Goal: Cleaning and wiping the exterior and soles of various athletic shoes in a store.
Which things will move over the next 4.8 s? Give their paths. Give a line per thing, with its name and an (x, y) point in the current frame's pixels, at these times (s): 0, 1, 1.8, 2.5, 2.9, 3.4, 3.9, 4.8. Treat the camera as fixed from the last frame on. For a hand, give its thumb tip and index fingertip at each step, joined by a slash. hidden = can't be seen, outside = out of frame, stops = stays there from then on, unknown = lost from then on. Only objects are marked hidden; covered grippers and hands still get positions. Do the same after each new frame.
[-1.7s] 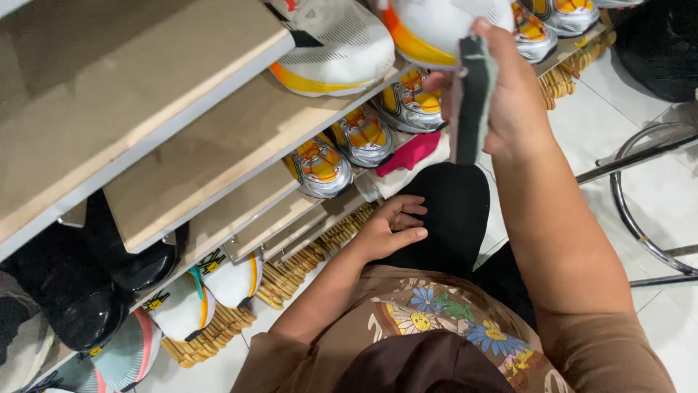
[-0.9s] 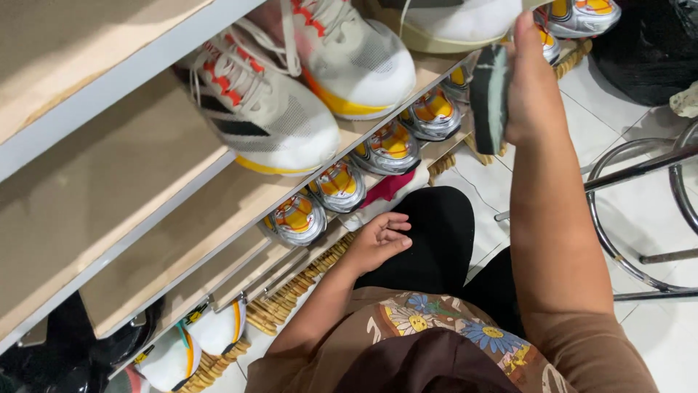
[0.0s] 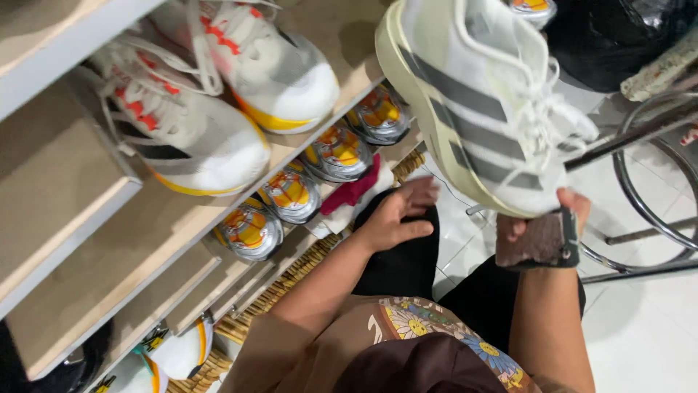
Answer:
white sneaker with grey stripes and cream sole: (480, 107) (531, 164) (525, 180) (514, 141) (518, 155) (521, 162) (524, 166) (531, 166)
green and black cleaning sponge: (537, 240) (560, 187) (557, 200) (586, 201) (561, 199) (560, 189) (557, 190) (539, 184)
left hand: (429, 229)/(431, 179) (528, 204)/(505, 146) (512, 210)/(496, 152) (509, 155)/(488, 119) (511, 175)/(495, 125) (504, 172)/(495, 133) (506, 174)/(503, 138) (503, 185)/(510, 141)
right hand: (565, 189)/(522, 186) (573, 174)/(609, 174) (572, 175)/(567, 174) (610, 197)/(633, 190) (569, 185)/(589, 180) (551, 188)/(577, 180) (532, 198)/(572, 177) (520, 192)/(553, 178)

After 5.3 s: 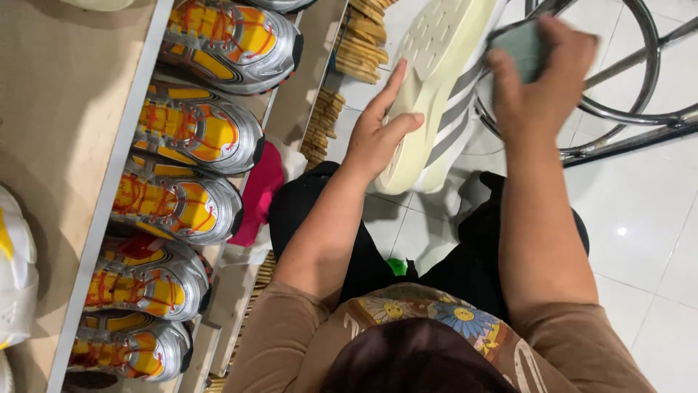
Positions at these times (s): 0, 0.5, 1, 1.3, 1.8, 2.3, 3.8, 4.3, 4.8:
white sneaker with grey stripes and cream sole: (438, 90) (445, 99) (432, 83) (448, 103) (453, 107) (442, 109) (420, 117) (411, 116) (424, 130)
green and black cleaning sponge: (519, 50) (532, 70) (452, 117) (575, 53) (529, 78) (515, 75) (470, 94) (504, 65) (494, 71)
left hand: (418, 118)/(405, 61) (416, 123)/(411, 67) (420, 132)/(402, 71) (428, 151)/(411, 74) (421, 159)/(415, 83) (434, 143)/(410, 89) (375, 78)/(410, 79) (358, 70)/(408, 68) (391, 78)/(417, 87)
right hand: (488, 65)/(530, 35) (514, 67)/(555, 35) (428, 141)/(461, 77) (533, 69)/(590, 37) (517, 80)/(560, 40) (507, 72)/(546, 51) (474, 78)/(477, 69) (505, 43)/(520, 30) (496, 53)/(511, 50)

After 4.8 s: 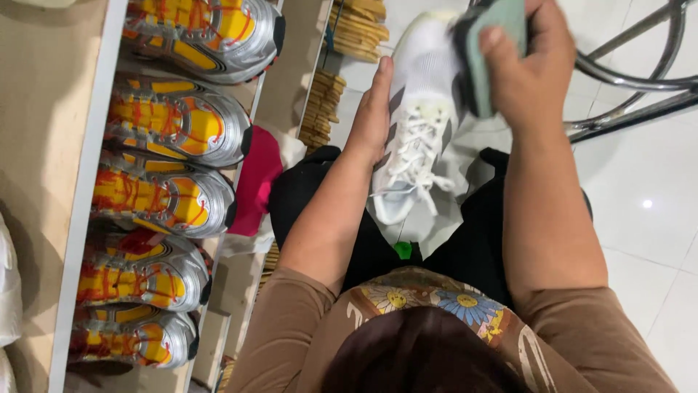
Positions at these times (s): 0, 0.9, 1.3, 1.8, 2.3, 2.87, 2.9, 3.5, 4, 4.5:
white sneaker with grey stripes and cream sole: (420, 115) (416, 114) (392, 115) (412, 120) (428, 66) (408, 64) (406, 62) (391, 63) (394, 66) (426, 55)
green and black cleaning sponge: (489, 49) (486, 56) (453, 98) (482, 89) (519, 56) (490, 57) (488, 55) (497, 22) (464, 53) (398, 103)
left hand: (382, 61)/(412, 69) (364, 49)/(405, 39) (357, 62)/(381, 60) (393, 66)/(410, 66) (298, 98)/(356, 70) (361, 103)/(341, 71) (359, 102)/(341, 71) (357, 95)/(331, 71) (369, 96)/(340, 69) (365, 96)/(349, 73)
right hand: (490, 29)/(507, 24) (485, 36)/(492, 21) (443, 93)/(459, 76) (464, 92)/(439, 81) (533, 10)/outside (504, 15)/(469, 7) (501, 15)/(474, 7) (472, 48)/(514, 8) (455, 70)/(492, 29) (398, 104)/(434, 62)

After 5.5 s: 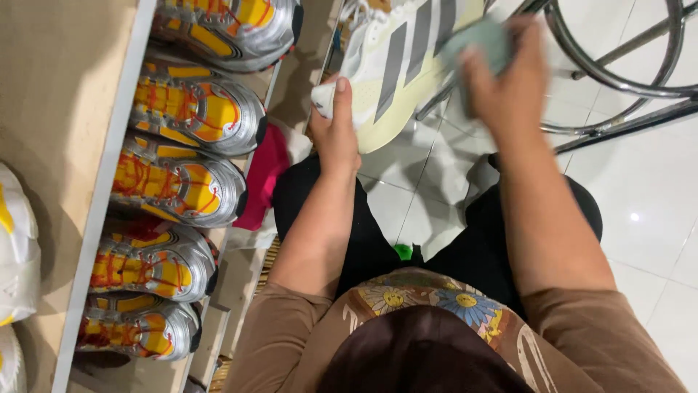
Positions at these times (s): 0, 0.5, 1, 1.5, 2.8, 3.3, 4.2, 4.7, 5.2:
white sneaker with grey stripes and cream sole: (401, 63) (389, 59) (402, 69) (396, 102) (387, 100) (385, 103) (406, 84) (413, 102) (405, 118)
green and black cleaning sponge: (478, 55) (441, 74) (478, 58) (443, 88) (424, 121) (432, 93) (506, 57) (504, 59) (495, 66)
left hand: (342, 84)/(341, 75) (335, 77)/(345, 75) (352, 81)/(342, 68) (363, 98)/(381, 96) (377, 94)/(366, 72) (362, 86)/(364, 79) (300, 106)/(332, 85) (321, 115)/(345, 108) (324, 143)/(368, 131)
right hand: (465, 64)/(498, 38) (431, 83)/(465, 65) (478, 39)/(488, 44) (451, 58)/(433, 64) (412, 130)/(435, 100) (422, 84)/(450, 75) (551, 24)/(508, 17) (534, 11)/(515, 13) (524, 16)/(510, 8)

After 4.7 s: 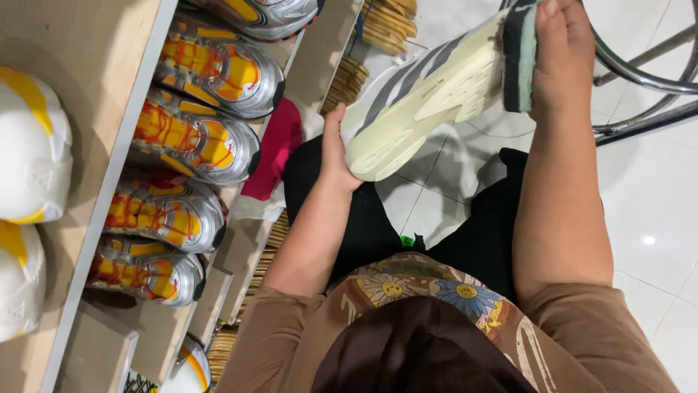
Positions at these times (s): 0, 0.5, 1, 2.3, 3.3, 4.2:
white sneaker with grey stripes and cream sole: (428, 96) (419, 111) (388, 121) (354, 152) (351, 143) (345, 158)
green and black cleaning sponge: (520, 57) (511, 63) (431, 160) (375, 153) (430, 108) (408, 112)
left hand: (337, 106)/(360, 101) (338, 131)/(382, 123) (310, 161)/(355, 148) (293, 189)/(335, 175) (283, 189)/(325, 174) (275, 202)/(318, 191)
right hand: (551, 9)/(533, 12) (541, 13)/(528, 6) (449, 146)/(463, 125) (368, 179)/(378, 139) (424, 139)/(424, 103) (405, 133)/(413, 102)

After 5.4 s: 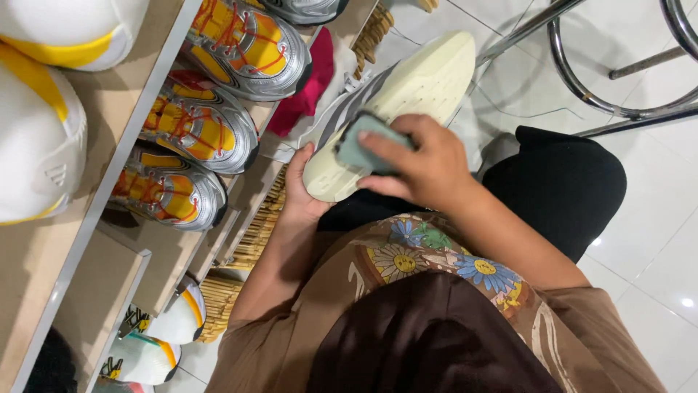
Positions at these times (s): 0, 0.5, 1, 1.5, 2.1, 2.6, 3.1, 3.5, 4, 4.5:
white sneaker with grey stripes and cream sole: (398, 104) (385, 116) (390, 107) (387, 112) (396, 117) (427, 135) (435, 128) outside outside outside
green and black cleaning sponge: (371, 144) (515, 47) (372, 150) (469, 63) (507, 69) (544, 99) (557, 101) (621, 63) outside outside
left hand: (307, 145)/(343, 140) (305, 146)/(346, 142) (306, 140)/(346, 136) (311, 150)/(351, 146) (355, 171)/(339, 122) (369, 199)/(354, 129) (367, 182)/(334, 96) (405, 179)/(378, 132) (403, 176)/(390, 138) (408, 179)/(395, 141)
right hand: (372, 177)/(376, 129) (516, 32)/(536, 11) (387, 173)/(375, 155) (454, 80)/(482, 45) (503, 76)/(528, 53) (544, 91)/(525, 78) (545, 97)/(520, 80) (628, 27)/outside outside outside

